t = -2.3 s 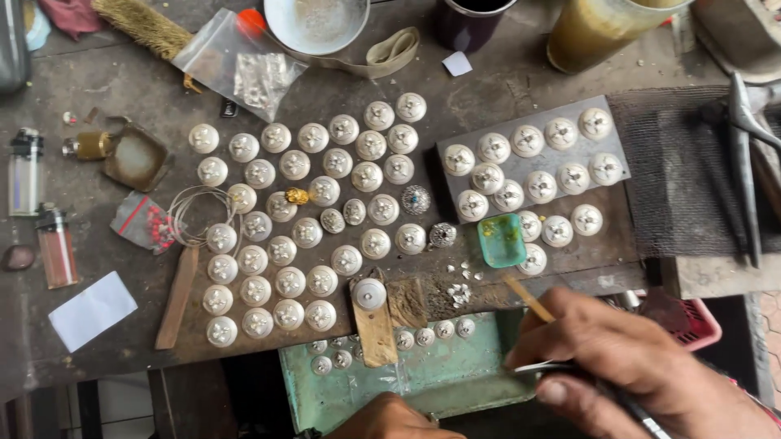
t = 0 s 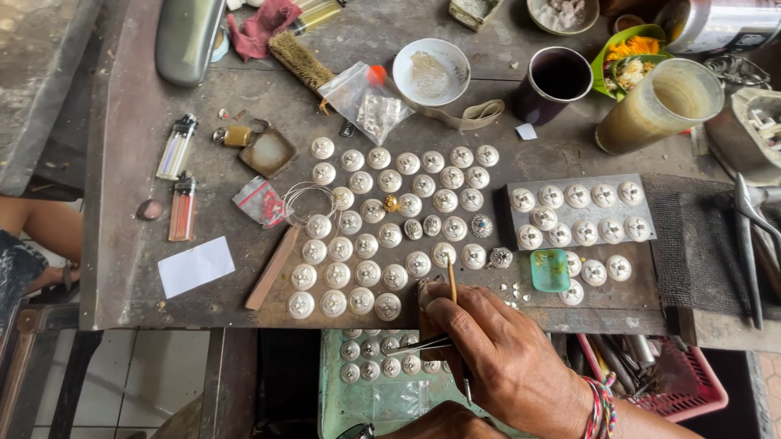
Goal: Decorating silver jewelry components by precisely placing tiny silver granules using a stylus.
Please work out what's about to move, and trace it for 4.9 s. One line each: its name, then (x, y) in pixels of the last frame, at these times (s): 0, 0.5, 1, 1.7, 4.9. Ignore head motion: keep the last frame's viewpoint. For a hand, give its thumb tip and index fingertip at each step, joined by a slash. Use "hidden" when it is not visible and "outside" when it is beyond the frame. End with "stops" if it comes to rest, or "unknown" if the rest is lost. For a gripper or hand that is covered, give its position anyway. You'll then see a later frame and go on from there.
thin wooden stylus: (459, 327) (477, 323) (524, 311) (611, 326) (625, 287)
metal tweezers: (427, 345) (443, 334) (483, 335) hidden (733, 229)
right hand: (444, 335)/(429, 309) (458, 334)/(446, 310) (488, 334)/(491, 301) (630, 356)/(590, 334) (614, 288)/(601, 269)

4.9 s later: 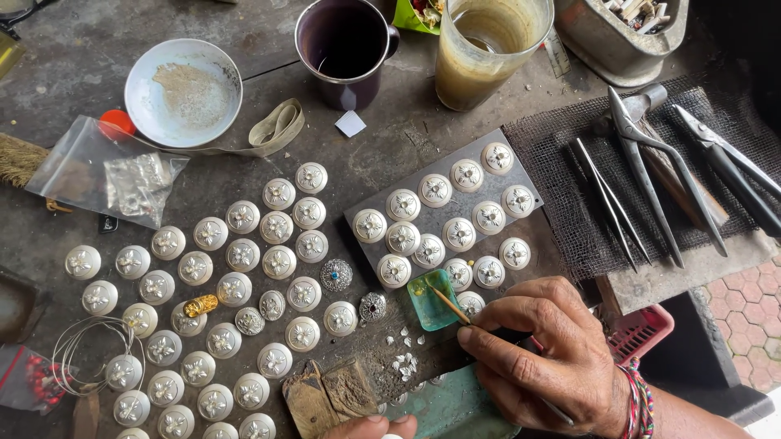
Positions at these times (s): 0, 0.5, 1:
thin wooden stylus: (498, 350) (496, 345) (510, 364)
right hand: (485, 357)/(464, 331) (483, 352)/(462, 327) (499, 370)/(482, 345)

